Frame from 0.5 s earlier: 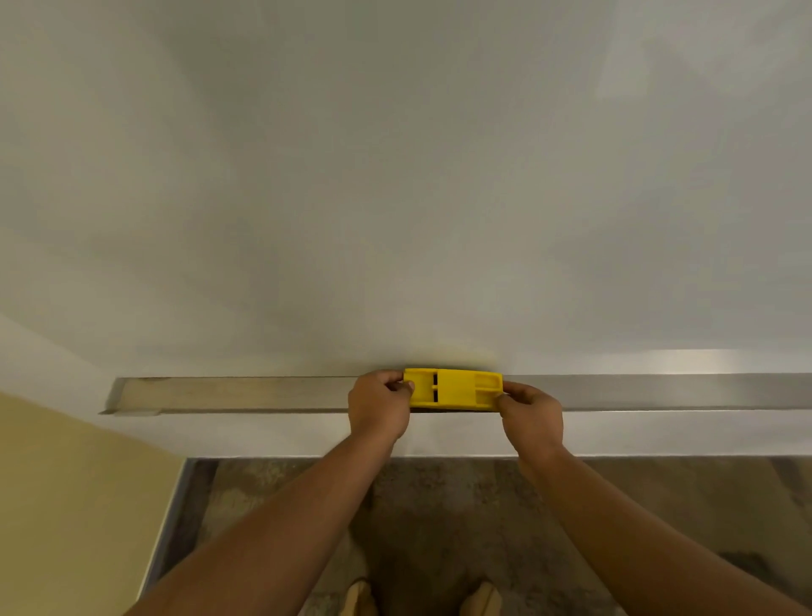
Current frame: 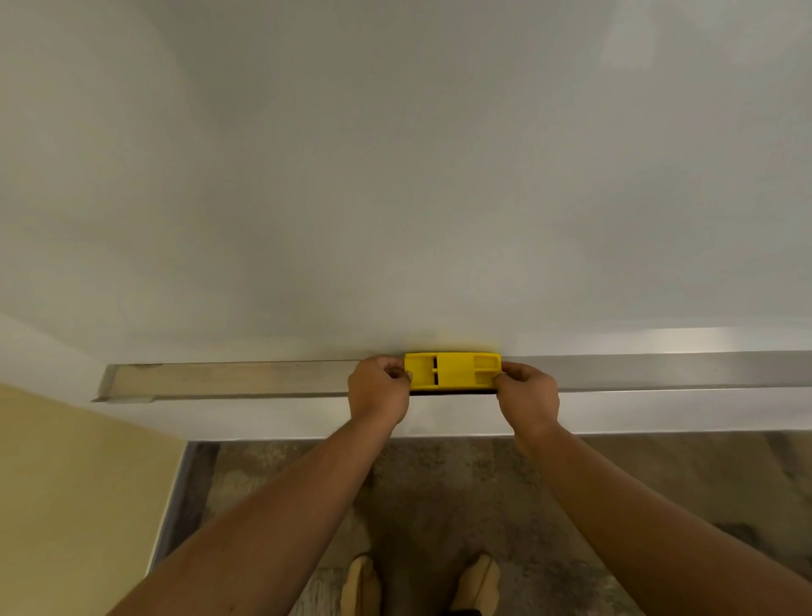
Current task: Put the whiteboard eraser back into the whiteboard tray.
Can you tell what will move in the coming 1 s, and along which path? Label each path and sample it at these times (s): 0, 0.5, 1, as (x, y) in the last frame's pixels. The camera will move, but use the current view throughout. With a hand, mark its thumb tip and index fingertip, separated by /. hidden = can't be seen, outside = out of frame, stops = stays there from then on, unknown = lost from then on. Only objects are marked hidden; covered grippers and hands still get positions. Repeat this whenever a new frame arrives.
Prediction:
left hand: (405, 371)/(404, 362) (415, 377)/(407, 366) (426, 442)/(406, 384)
right hand: (501, 379)/(496, 362) (494, 378)/(497, 367) (474, 438)/(496, 381)

